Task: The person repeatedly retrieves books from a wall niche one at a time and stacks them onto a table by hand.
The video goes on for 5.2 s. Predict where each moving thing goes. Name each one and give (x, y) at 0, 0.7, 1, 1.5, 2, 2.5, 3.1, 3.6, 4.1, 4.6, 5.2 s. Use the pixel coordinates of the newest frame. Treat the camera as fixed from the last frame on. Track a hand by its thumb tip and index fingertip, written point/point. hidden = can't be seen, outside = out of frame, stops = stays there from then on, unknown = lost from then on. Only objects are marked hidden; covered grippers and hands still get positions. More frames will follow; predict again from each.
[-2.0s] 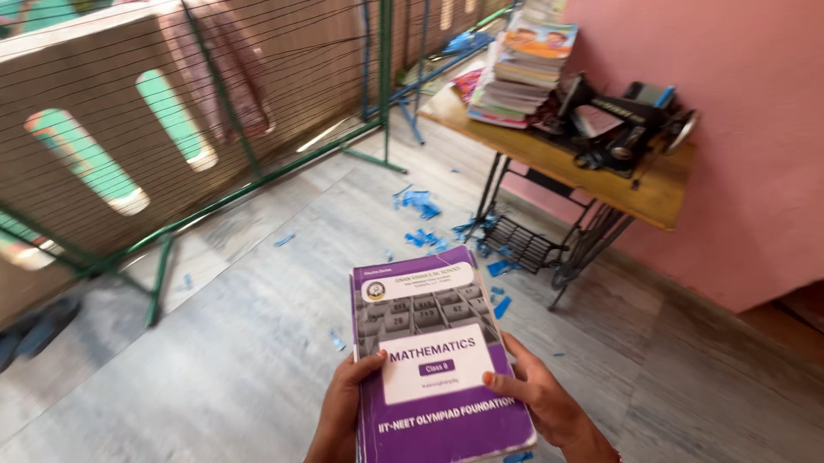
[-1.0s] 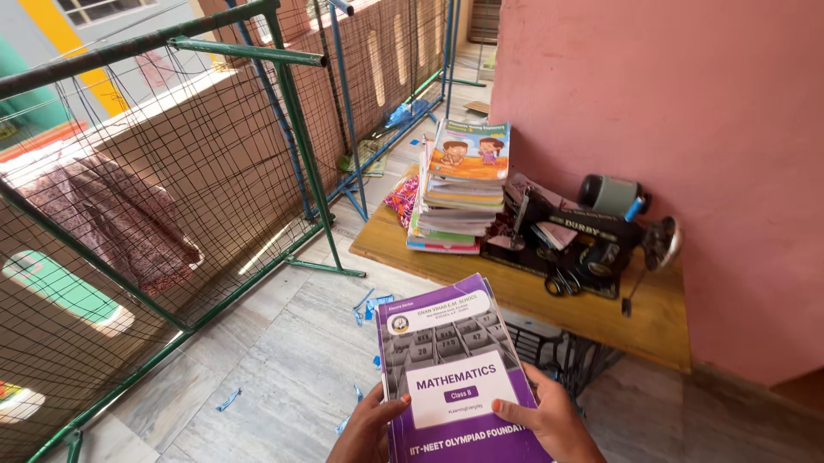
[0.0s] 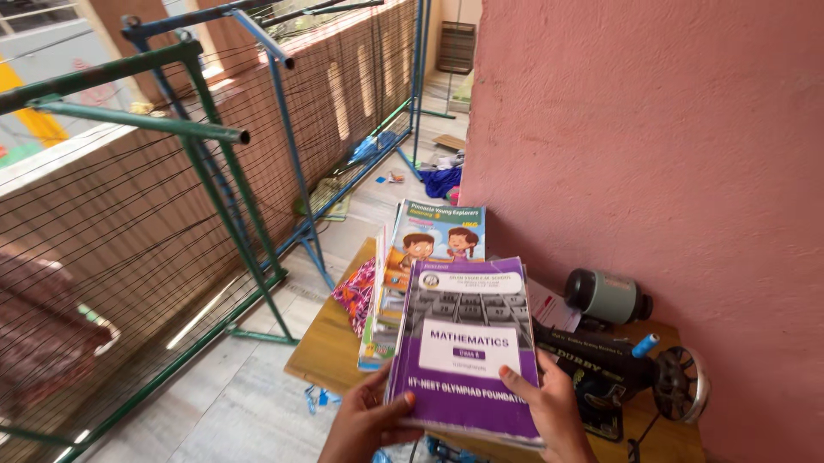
purple mathematics textbook: (467, 341) (452, 250) (454, 249) (477, 253) (477, 253) hidden hidden hidden hidden hidden hidden
left hand: (411, 395)/(399, 360) (440, 340)/(423, 310) (434, 354)/(432, 332) (407, 375)/(404, 351) (432, 446)/(414, 418) outside unknown
right hand: (503, 369)/(505, 352) (441, 345)/(446, 312) (446, 342)/(441, 301) (445, 351)/(449, 310) (440, 387)/(435, 348) outside outside unknown

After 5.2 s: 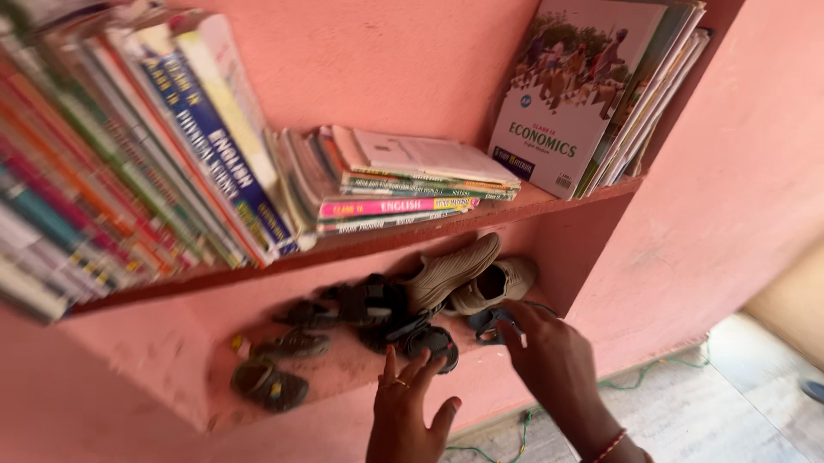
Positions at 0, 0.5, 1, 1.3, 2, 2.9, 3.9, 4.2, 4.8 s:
coverless white textbook with QR code: (427, 157) (427, 157) (435, 139) (433, 140) (446, 138) (459, 161) (513, 261) (611, 347) outside
left hand: (458, 402)/(443, 352) (442, 228)/(444, 186) (428, 229)/(428, 181) (428, 227)/(428, 180) (438, 216)/(424, 179) (440, 243)/(427, 200) (546, 307)/(530, 293) (584, 365)/(569, 353) outside
right hand: (502, 321)/(505, 302) (465, 213)/(465, 204) (442, 170)/(435, 153) (444, 168)/(435, 155) (439, 174)/(424, 130) (473, 197)/(462, 163) (534, 299)/(535, 268) (714, 394)/(737, 361) outside

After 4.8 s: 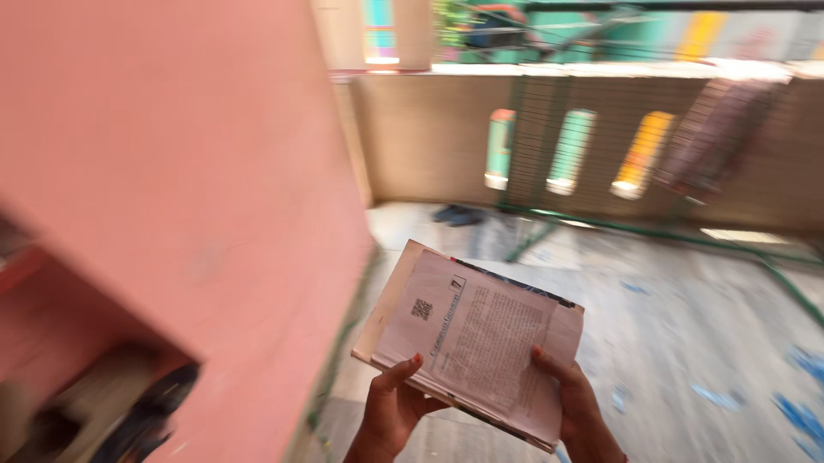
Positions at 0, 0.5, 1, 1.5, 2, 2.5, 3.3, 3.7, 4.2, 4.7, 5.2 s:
coverless white textbook with QR code: (474, 341) (632, 388) (739, 390) outside outside outside outside outside outside hidden hidden
left hand: (413, 360)/(433, 345) (591, 384)/(602, 366) (692, 351)/(706, 345) outside outside outside outside outside outside outside outside/(808, 462)
right hand: (539, 351)/(522, 341) (695, 434)/(697, 435) outside outside outside outside outside outside outside outside outside/(788, 388)

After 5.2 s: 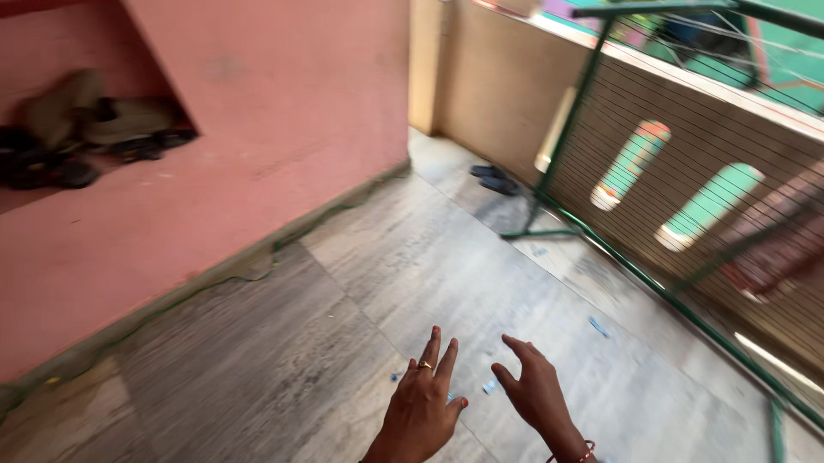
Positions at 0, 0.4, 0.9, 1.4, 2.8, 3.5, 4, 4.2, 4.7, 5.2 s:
left hand: (464, 408)/(448, 346) (283, 370)/(265, 324) (91, 420)/(41, 386) (17, 372)/outside outside outside outside outside outside outside
right hand: (494, 364)/(505, 334) (312, 336)/(316, 309) (109, 377)/(103, 353) (12, 320)/outside outside outside outside outside outside outside

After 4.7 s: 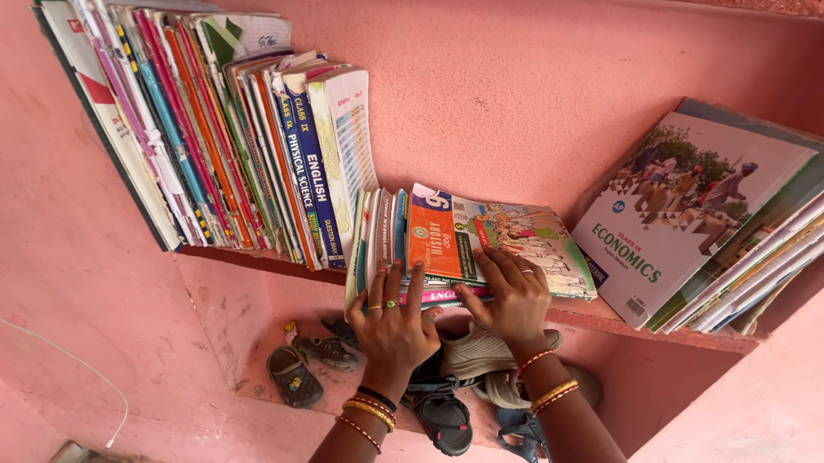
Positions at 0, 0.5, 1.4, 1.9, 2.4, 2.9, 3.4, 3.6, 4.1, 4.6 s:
orange illustrated history textbook: (500, 244) (503, 245) (511, 252) (519, 258) (525, 262) (525, 273) (528, 274) (523, 280) (526, 291) (512, 302)
left hand: (430, 302)/(416, 262) (443, 306)/(419, 265) (443, 305)/(421, 269) (441, 307)/(425, 279) stops
right hand: (457, 282)/(481, 249) (463, 284)/(489, 252) (476, 297)/(498, 263) (520, 312)/(510, 277) (520, 319)/(513, 279) (518, 329)/(512, 291) (509, 330)/(514, 283) (525, 327)/(511, 279) (519, 343)/(504, 291) (504, 359)/(494, 310)

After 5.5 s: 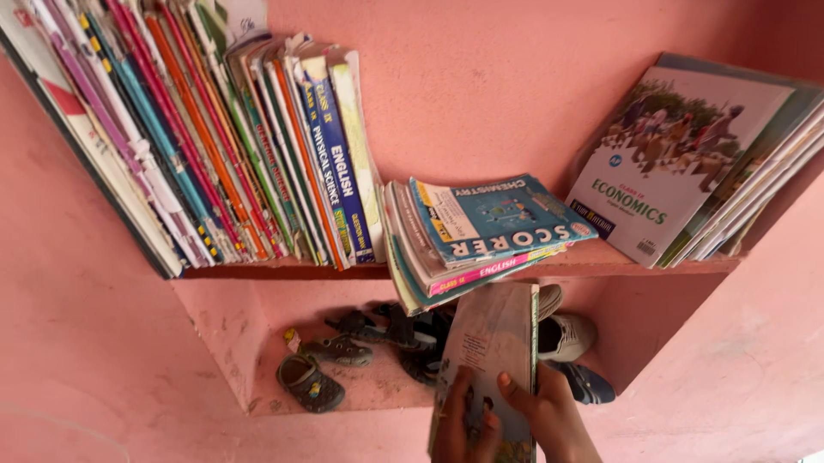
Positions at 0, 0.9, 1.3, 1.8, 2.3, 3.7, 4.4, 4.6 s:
orange illustrated history textbook: (489, 373) (517, 454) outside outside hidden hidden hidden hidden
left hand: (493, 410)/(471, 373) outside/(517, 459) outside outside unknown
right hand: (503, 375)/(500, 369) outside/(525, 405) outside outside unknown

